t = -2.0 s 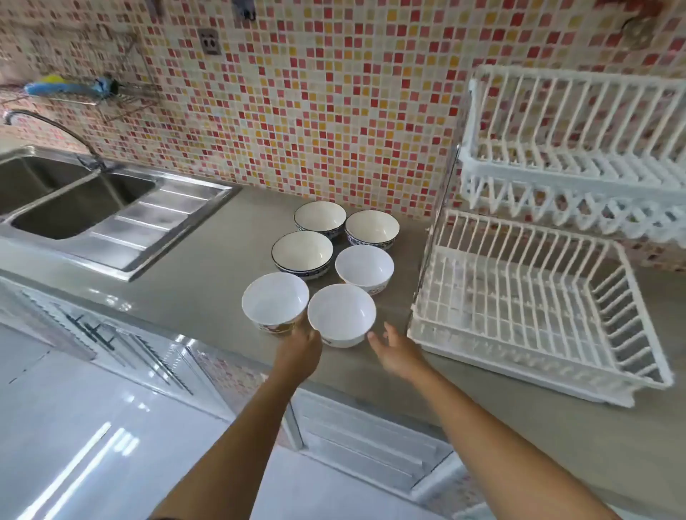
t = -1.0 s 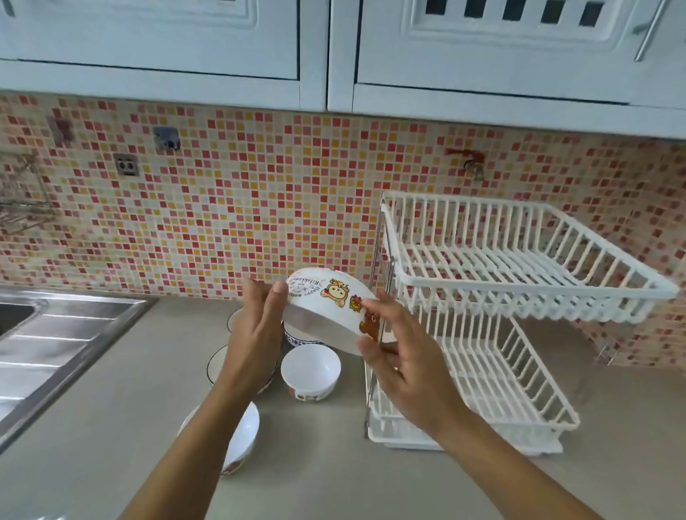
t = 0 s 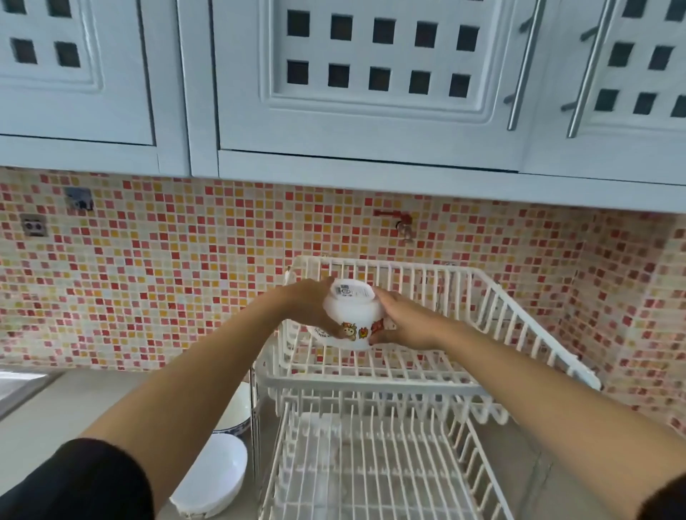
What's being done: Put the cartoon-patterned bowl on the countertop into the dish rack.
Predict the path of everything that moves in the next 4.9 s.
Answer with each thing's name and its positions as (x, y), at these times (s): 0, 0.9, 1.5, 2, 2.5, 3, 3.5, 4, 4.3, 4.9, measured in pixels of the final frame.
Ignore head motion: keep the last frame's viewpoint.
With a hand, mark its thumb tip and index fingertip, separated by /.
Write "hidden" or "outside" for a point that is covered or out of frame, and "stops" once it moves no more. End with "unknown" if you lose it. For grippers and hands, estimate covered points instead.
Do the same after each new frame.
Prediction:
white cartoon-patterned bowl: (350, 314) (344, 331) stops
white cartoon-patterned bowl: outside outside outside outside outside (48, 352) (334, 263) (361, 297) (356, 310) (347, 317)
left hand: (346, 334)/(336, 280) (280, 284)/(270, 248) (12, 476)/(9, 447) outside outside outside/(8, 354) (322, 276)/(305, 227) (366, 309)/(335, 265) (362, 322)/(335, 282) (264, 268)/(250, 243)
right hand: (364, 341)/(364, 285) (322, 301)/(305, 253) (49, 503)/(102, 439) outside (70, 510)/(93, 502) (114, 363)/(166, 331) (358, 296)/(388, 232) (371, 326)/(379, 269) (368, 335)/(376, 281) (278, 284)/(299, 240)

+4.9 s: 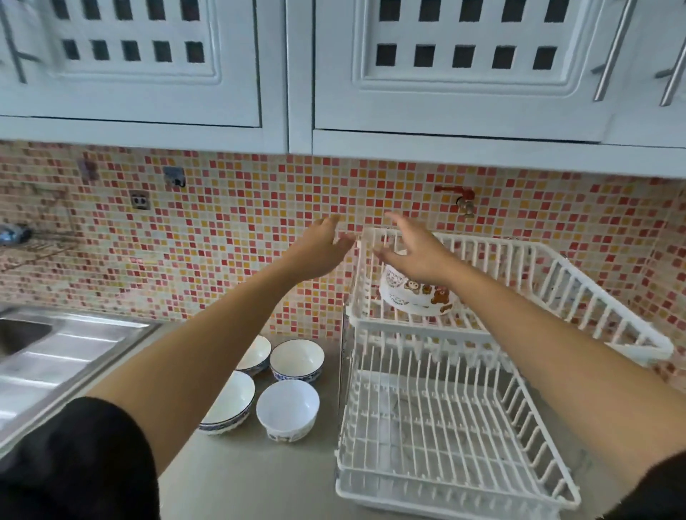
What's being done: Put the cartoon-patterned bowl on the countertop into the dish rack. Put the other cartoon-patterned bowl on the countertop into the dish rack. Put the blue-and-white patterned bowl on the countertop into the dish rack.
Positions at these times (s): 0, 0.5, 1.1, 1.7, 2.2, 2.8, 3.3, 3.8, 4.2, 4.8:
white bowl with bear and green cartoon print: (287, 410) (287, 410) (282, 409) (254, 434) (230, 348) (409, 229) (423, 281) (418, 285) (410, 286) (410, 286)
left hand: (347, 233)/(331, 213) (226, 357)/(220, 348) (254, 415)/(254, 430) (208, 402)/(224, 419) (179, 320)/(211, 328) (388, 259)/(381, 202) (416, 323)/(409, 239) (411, 321)/(408, 237) (358, 257)/(350, 207) (179, 374)/(177, 336)
right hand: (361, 247)/(376, 210) (253, 350)/(280, 327) (304, 414)/(316, 409) (277, 426)/(284, 420) (231, 345)/(260, 320) (431, 259)/(457, 194) (440, 324)/(447, 243) (450, 322)/(456, 245) (409, 276)/(417, 225) (224, 377)/(245, 341)

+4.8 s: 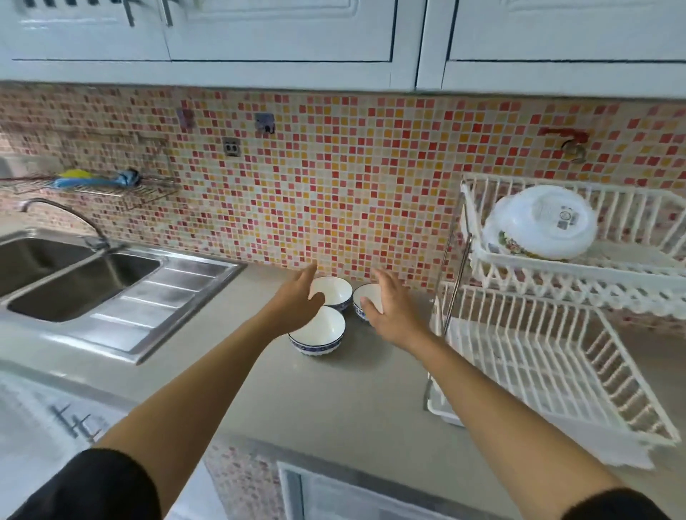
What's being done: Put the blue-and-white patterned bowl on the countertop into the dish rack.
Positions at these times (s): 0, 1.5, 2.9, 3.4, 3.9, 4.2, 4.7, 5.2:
blue-and-white bowl with dark patterned band: (318, 331) (314, 315) outside outside (643, 239) (633, 248) stops
left hand: (323, 293)/(314, 263) (277, 322)/(278, 313) outside outside/(685, 157) (667, 262)/(615, 207) (654, 269)/(605, 216) (655, 268)/(627, 206) (647, 183)/(652, 137)
right hand: (361, 298)/(372, 270) (343, 313)/(347, 314) outside outside outside/(664, 211) outside/(653, 216) (683, 279)/(658, 206) (679, 208)/outside

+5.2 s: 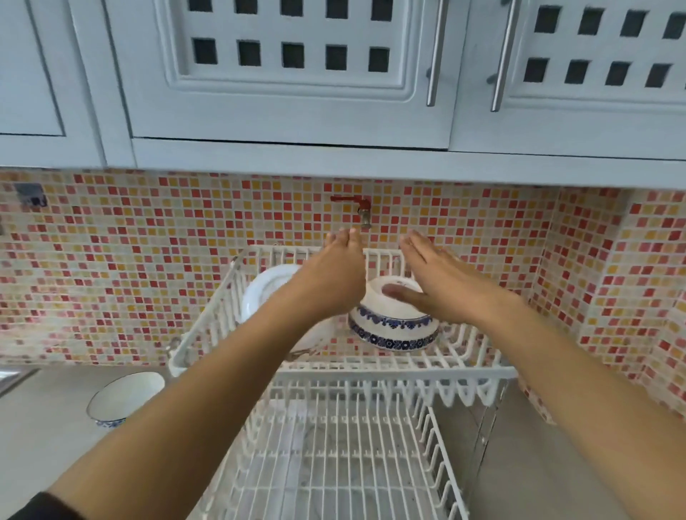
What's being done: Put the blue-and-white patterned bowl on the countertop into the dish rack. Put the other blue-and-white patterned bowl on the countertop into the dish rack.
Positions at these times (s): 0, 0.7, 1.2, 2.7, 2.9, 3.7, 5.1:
blue-and-white floral bowl: (129, 398) (129, 398) (129, 398) (126, 419) (72, 420) (56, 227) (418, 274)
left hand: (348, 264)/(350, 216) outside (44, 463)/(52, 446) (73, 442)/(91, 414) (9, 428)/(24, 423) outside (417, 304)/(392, 238)
right hand: (376, 289)/(393, 229) (26, 363)/(77, 313) (144, 423)/(177, 402) (165, 417)/(180, 401) (122, 412)/(138, 388) (108, 233)/(153, 170) (429, 307)/(426, 241)

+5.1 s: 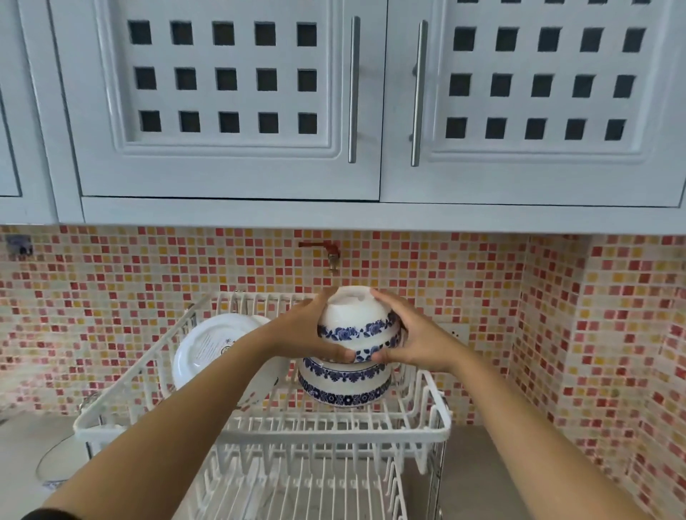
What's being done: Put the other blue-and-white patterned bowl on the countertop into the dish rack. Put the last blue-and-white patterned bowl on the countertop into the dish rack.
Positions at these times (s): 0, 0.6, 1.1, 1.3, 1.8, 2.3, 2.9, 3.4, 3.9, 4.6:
blue-and-white floral bowl: (357, 323) (351, 344) (351, 337) (348, 338) (333, 351) stops
blue-and-white floral bowl: (62, 463) (62, 463) (62, 463) (62, 463) (62, 463) (62, 463) (62, 463) (62, 463) (80, 457) outside
left hand: (354, 355)/(338, 286) (345, 384)/(332, 311) (345, 380)/(333, 303) (342, 384)/(329, 299) (267, 321)/(268, 281) outside outside (38, 457)/(25, 452) (28, 479)/(38, 450) outside
right hand: (366, 359)/(368, 288) (362, 388)/(358, 302) (363, 385)/(357, 296) (360, 387)/(358, 300) (272, 343)/(299, 289) outside (21, 481)/(78, 443) (95, 452)/(138, 446) (105, 463)/(111, 463) outside

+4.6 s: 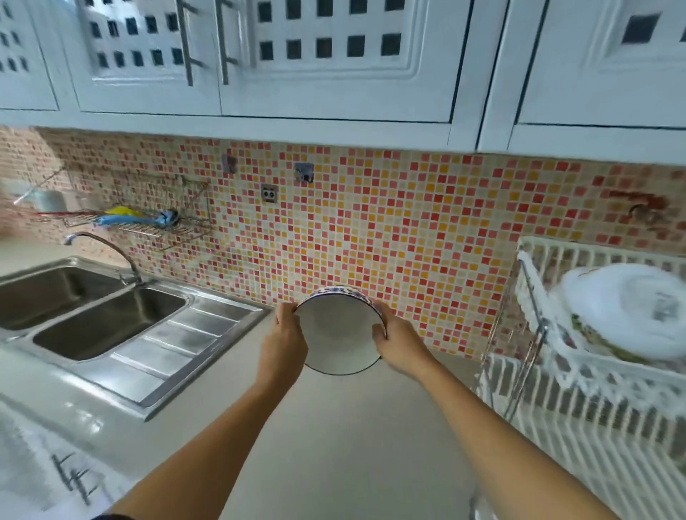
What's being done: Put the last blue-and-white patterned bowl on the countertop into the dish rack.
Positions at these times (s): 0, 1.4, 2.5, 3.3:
blue-and-white floral bowl: (339, 331) outside outside outside
left hand: (291, 319)/(295, 304) outside outside outside
right hand: (373, 322)/(369, 298) outside outside outside

